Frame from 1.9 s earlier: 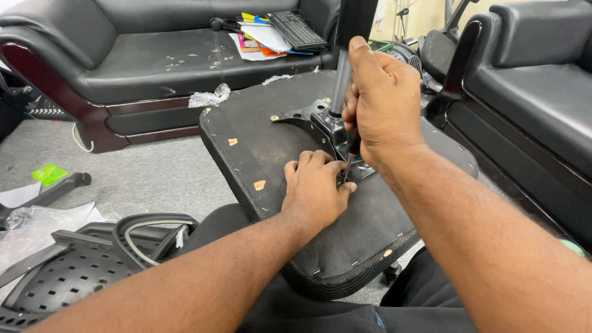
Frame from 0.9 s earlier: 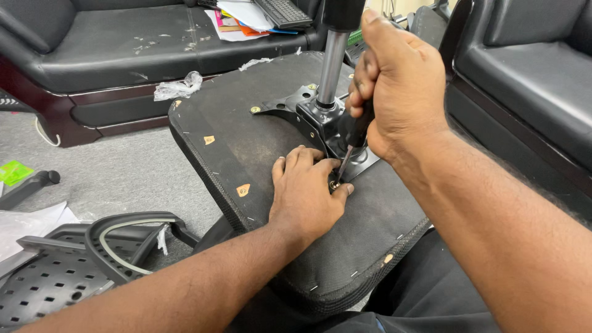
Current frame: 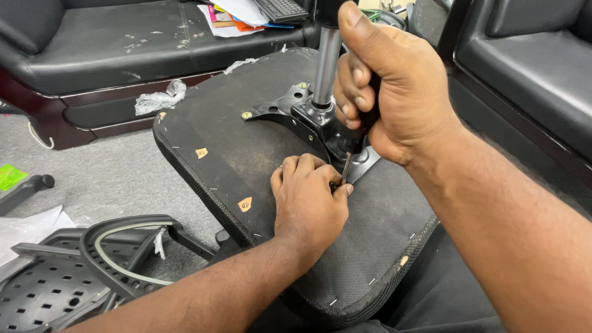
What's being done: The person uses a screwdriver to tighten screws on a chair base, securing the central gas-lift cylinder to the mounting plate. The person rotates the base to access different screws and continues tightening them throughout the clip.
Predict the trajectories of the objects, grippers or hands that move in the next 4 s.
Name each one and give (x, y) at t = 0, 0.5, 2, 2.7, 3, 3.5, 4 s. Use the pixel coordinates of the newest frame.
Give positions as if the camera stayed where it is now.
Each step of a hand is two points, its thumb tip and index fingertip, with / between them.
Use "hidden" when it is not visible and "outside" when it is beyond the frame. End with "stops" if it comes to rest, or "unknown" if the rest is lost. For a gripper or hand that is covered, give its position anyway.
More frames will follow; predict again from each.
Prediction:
black-handled screwdriver: (359, 130) (361, 124) (347, 152) (351, 138) (347, 146) (342, 140) (430, 94)
black office chair seat with mounting plate and gas-lift cylinder: (307, 165) (307, 165) (307, 165) (307, 165) (307, 165) (307, 165) (319, 168)
left hand: (349, 187)/(339, 185) (349, 190)/(338, 184) (348, 191)/(336, 185) (343, 191)/(332, 187) (343, 192)/(331, 188) (342, 194)/(329, 186) (323, 192)/(310, 177)
right hand: (356, 9)/(370, 76) (361, 9)/(365, 59) (360, 34)/(353, 70) (354, 25)/(363, 81) (359, 23)/(361, 74) (346, 25)/(346, 74) outside/(499, 14)

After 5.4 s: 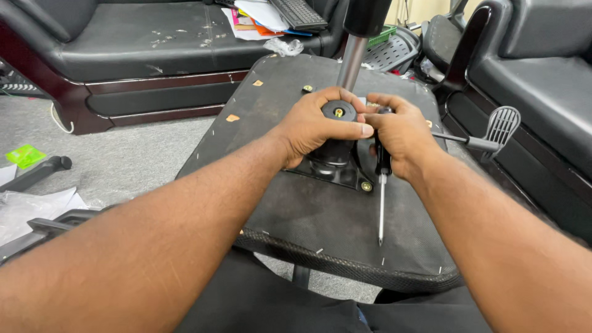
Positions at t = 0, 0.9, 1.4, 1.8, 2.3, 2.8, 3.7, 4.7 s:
black-handled screwdriver: (383, 166) (389, 162) (394, 179) (402, 219) hidden hidden hidden hidden
left hand: (363, 134)/(361, 114) (364, 131)/(349, 111) (367, 132)/(353, 106) (364, 132)/(355, 121) (370, 116)/(353, 101) (364, 134)/(360, 117) (363, 133)/(357, 115) (364, 132)/(358, 119)
right hand: (364, 116)/(368, 97) (339, 116)/(340, 97) (351, 128)/(364, 97) (350, 136)/(360, 120) (324, 169)/(348, 128) (322, 172)/(352, 141) (327, 172)/(349, 147) (329, 172)/(354, 156)

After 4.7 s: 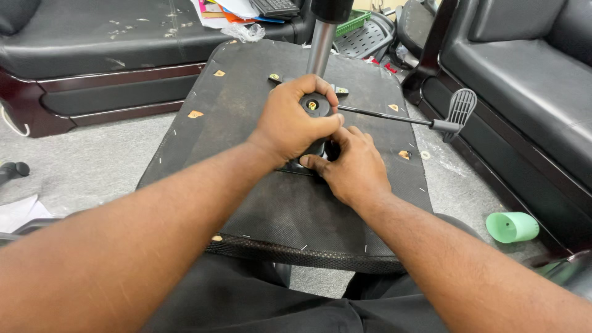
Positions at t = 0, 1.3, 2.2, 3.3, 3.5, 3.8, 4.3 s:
left hand: (336, 123)/(330, 110) (333, 126)/(333, 105) (333, 129)/(331, 110) (340, 120)/(334, 110) (349, 104)/(339, 95) (342, 106)/(324, 92) (340, 118)/(335, 108)

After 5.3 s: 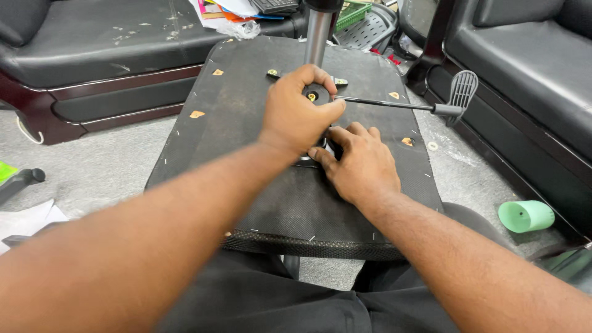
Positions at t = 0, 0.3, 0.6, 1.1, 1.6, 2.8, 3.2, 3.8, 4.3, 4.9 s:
left hand: (340, 99)/(330, 92) (345, 100)/(325, 78) (338, 115)/(333, 100) (338, 117)/(326, 82) (333, 86)/(316, 82) (332, 127)/(332, 99) (339, 92)/(316, 78) (342, 87)/(322, 80) (335, 116)/(334, 101) (340, 109)/(322, 85)
right hand: (313, 153)/(328, 137) (314, 152)/(330, 135) (314, 153)/(329, 134) (314, 155)/(328, 137) (320, 157)/(326, 137) (315, 156)/(331, 139) (322, 158)/(329, 137) (327, 156)/(331, 139) (316, 154)/(329, 135) (318, 157)/(330, 137)

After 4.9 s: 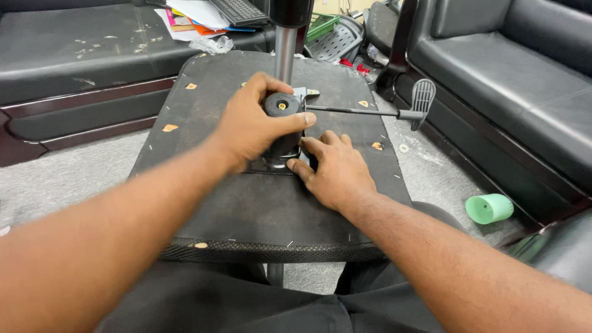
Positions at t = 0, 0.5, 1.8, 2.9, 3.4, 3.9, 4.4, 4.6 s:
left hand: (310, 120)/(291, 97) (303, 98)/(284, 91) (307, 92)/(282, 89) (323, 105)/(304, 91) (320, 112)/(316, 90) (315, 123)/(307, 79) (310, 134)/(251, 109) (330, 115)/(270, 71)
right hand: (292, 166)/(303, 146) (297, 170)/(302, 148) (303, 170)/(304, 146) (296, 164)/(309, 144) (294, 166)/(305, 145) (294, 165)/(306, 145) (307, 170)/(311, 150) (300, 167)/(307, 147)

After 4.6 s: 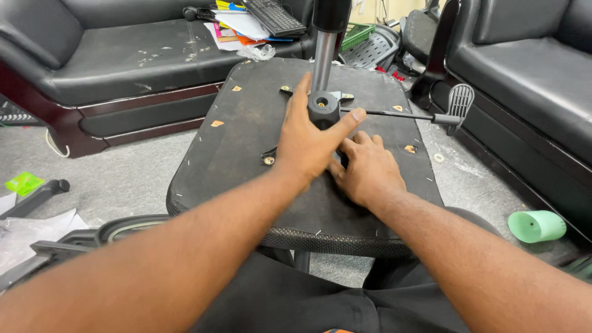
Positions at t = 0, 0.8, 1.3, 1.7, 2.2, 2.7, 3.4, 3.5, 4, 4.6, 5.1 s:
black-handled screwdriver: hidden hidden (362, 144) (369, 171) (372, 169) (365, 181) (361, 187) (361, 192) (358, 206) stops
black round tension knob: (322, 111) (319, 108) (319, 108) (317, 105) (315, 114) (317, 115) (315, 124) (314, 128) (313, 131) (317, 122) (318, 114)
left hand: (361, 113)/(307, 73) (335, 123)/(312, 82) (336, 130)/(313, 85) (335, 126)/(315, 79) (341, 132)/(298, 96) (336, 136)/(294, 95) (337, 146)/(300, 107) (335, 149)/(296, 99) (336, 158)/(298, 100) (333, 138)/(290, 118) (333, 139)/(283, 97)
right hand: (330, 164)/(338, 146) (322, 161)/(336, 139) (350, 151)/(348, 118) (370, 120)/(366, 112) (336, 89)/(328, 105) (335, 89)/(329, 114) (328, 101)/(333, 109) (327, 105)/(326, 120) (339, 125)/(324, 140) (337, 143)/(332, 132) (341, 142)/(334, 131)

